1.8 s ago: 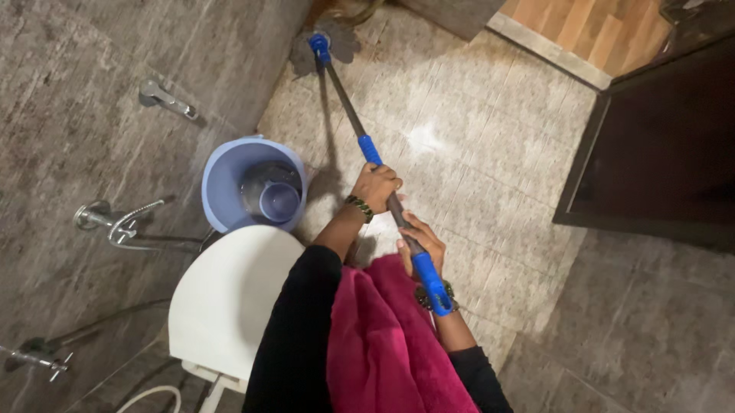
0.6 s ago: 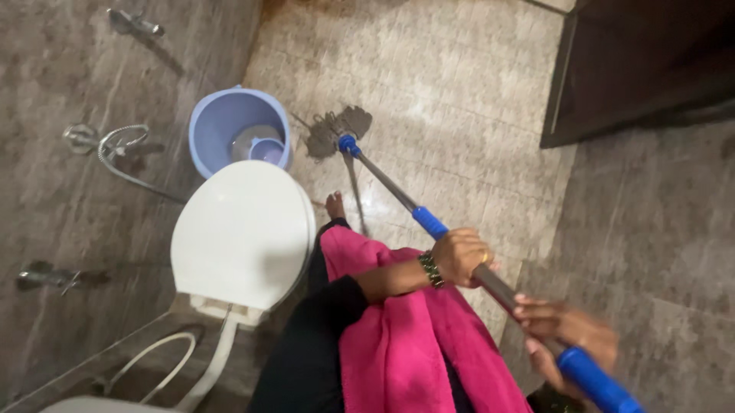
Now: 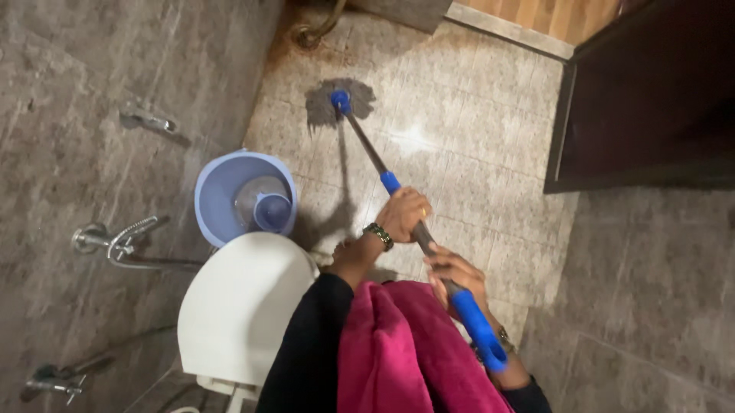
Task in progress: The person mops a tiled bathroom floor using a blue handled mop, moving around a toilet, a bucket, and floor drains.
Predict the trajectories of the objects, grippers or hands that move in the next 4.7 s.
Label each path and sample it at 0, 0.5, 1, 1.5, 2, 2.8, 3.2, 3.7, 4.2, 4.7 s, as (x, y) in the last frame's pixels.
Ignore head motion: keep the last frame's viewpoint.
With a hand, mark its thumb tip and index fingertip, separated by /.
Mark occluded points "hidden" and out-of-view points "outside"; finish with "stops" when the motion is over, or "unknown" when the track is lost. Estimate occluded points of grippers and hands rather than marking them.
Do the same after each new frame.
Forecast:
blue-handled string mop: (390, 182) (373, 156) (460, 341) (445, 276) (405, 108) (461, 302) (473, 333) (464, 155) (458, 157) (495, 341)
left hand: (423, 228)/(426, 216) (389, 212)/(390, 179) (528, 381)/(510, 374) (500, 321)/(473, 310) (419, 150)/(416, 143) (502, 354)/(491, 347) (521, 400)/(493, 383) (467, 203)/(467, 197) (441, 215)/(455, 192) outside/(532, 402)
right hand: (432, 274)/(432, 275) (383, 246)/(393, 236) outside outside (403, 180)/(410, 189) outside outside (460, 240)/(466, 247) (447, 245)/(453, 248) outside

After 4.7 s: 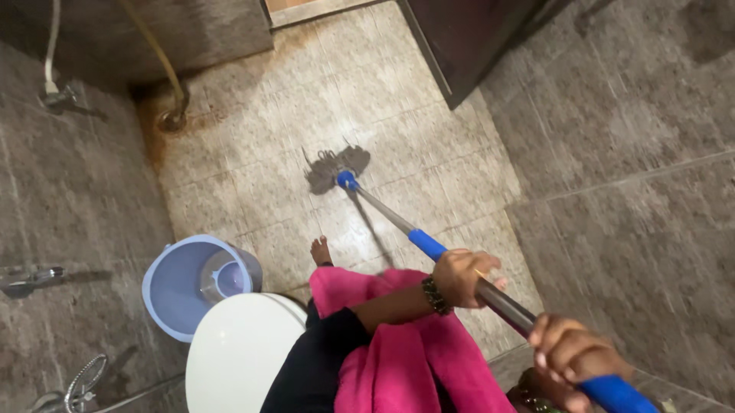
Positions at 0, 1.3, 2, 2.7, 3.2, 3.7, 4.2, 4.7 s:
blue-handled string mop: (427, 244) (349, 100) (469, 227) (395, 70) (391, 78) (485, 171) (489, 128) (432, 38)
left hand: (502, 282)/(492, 271) (366, 156)/(367, 132) (546, 273)/(522, 270) (418, 116)/(412, 115) (405, 131)/(402, 115) (549, 225)/(522, 220) (532, 181)/(519, 182) (451, 78)/(446, 76)
right hand: (573, 402)/(571, 378) (361, 168)/(369, 161) (619, 339)/(618, 350) (408, 119)/(418, 133) (399, 139)/(406, 136) (612, 294)/(599, 273) (555, 188)/(568, 201) (443, 72)/(446, 69)

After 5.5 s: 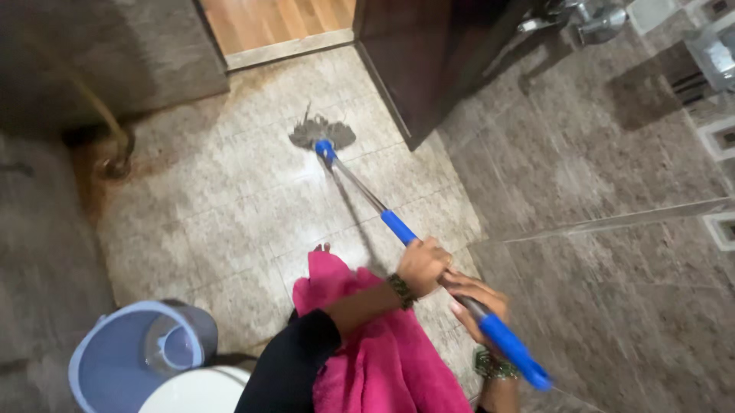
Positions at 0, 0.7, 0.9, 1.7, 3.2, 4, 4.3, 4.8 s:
blue-handled string mop: (399, 227) (364, 229) (332, 178) (326, 206) (230, 185) (339, 299) (301, 273) (186, 210)
left hand: (447, 272)/(446, 266) (420, 278)/(418, 265) (376, 219)/(374, 212) (361, 232)/(365, 230) (283, 211)/(280, 203) (421, 304)/(412, 291) (384, 276)/(374, 268) (256, 216)/(248, 208)
right hand: (454, 303)/(451, 291) (429, 289)/(424, 291) (375, 226)/(373, 227) (358, 266)/(357, 258) (270, 237)/(269, 229) (445, 333)/(442, 331) (391, 298)/(393, 303) (248, 233)/(250, 235)

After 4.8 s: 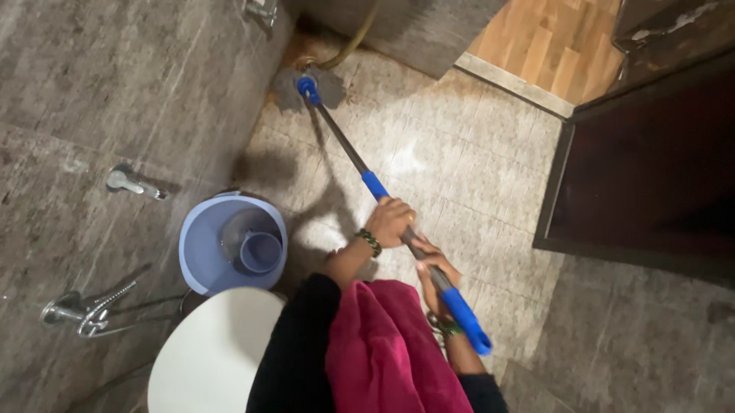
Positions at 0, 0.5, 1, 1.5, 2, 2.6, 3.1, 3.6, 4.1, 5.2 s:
blue-handled string mop: (376, 186) (375, 249) (405, 398) (426, 383) (360, 412) (363, 386) (432, 229) (400, 289) (326, 393) (365, 307)
left hand: (412, 231)/(413, 220) (417, 278)/(416, 276) outside (457, 410)/(469, 397) outside outside (442, 294)/(431, 286) (400, 388)/(387, 381) outside outside
right hand: (417, 261)/(417, 263) (420, 327)/(421, 328) outside outside outside outside (424, 286)/(414, 273) (363, 330)/(373, 306) outside (340, 319)/(348, 307)

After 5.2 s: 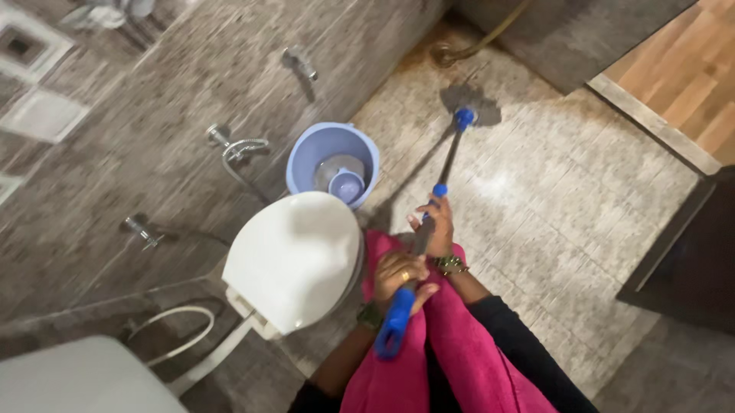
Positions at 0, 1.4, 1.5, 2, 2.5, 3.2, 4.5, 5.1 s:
blue-handled string mop: (440, 194) (413, 127) (402, 142) (323, 286) (377, 255) (483, 148) (466, 228) (543, 182)
left hand: (436, 283)/(421, 275) (431, 198)/(421, 197) (418, 215)/(405, 214) outside/(246, 392) (297, 363)/(312, 354) (475, 208)/(467, 197) (433, 286)/(424, 284) (523, 246)/(523, 226)
right hand: (409, 216)/(419, 208) (407, 166)/(407, 152) (392, 182)/(394, 168) (291, 295)/(302, 295) (341, 281)/(346, 280) (460, 193)/(461, 177) (418, 263)/(425, 259) (507, 221)/(512, 211)

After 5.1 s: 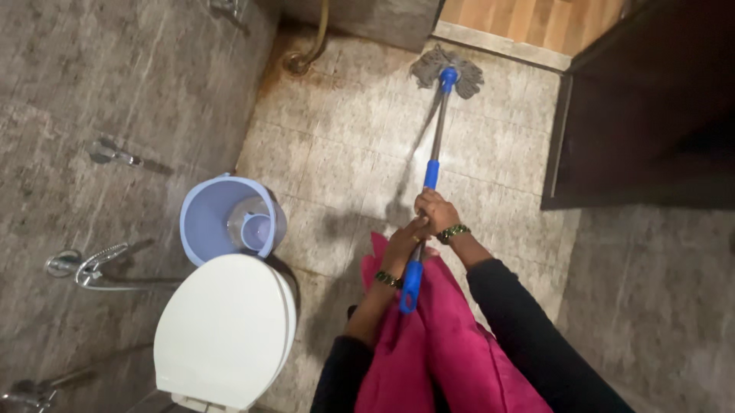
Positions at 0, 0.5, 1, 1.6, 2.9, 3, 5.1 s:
blue-handled string mop: (431, 176) (374, 332) (399, 303) (497, 166) (558, 362) (556, 360) (541, 203)
left hand: (435, 246)/(428, 227) outside outside/(341, 401) (501, 232)/(494, 223) outside outside outside
right hand: (420, 220)/(419, 210) (337, 355)/(347, 354) (362, 349)/(367, 345) (481, 205)/(479, 199) (571, 412)/outside outside (547, 234)/(548, 237)

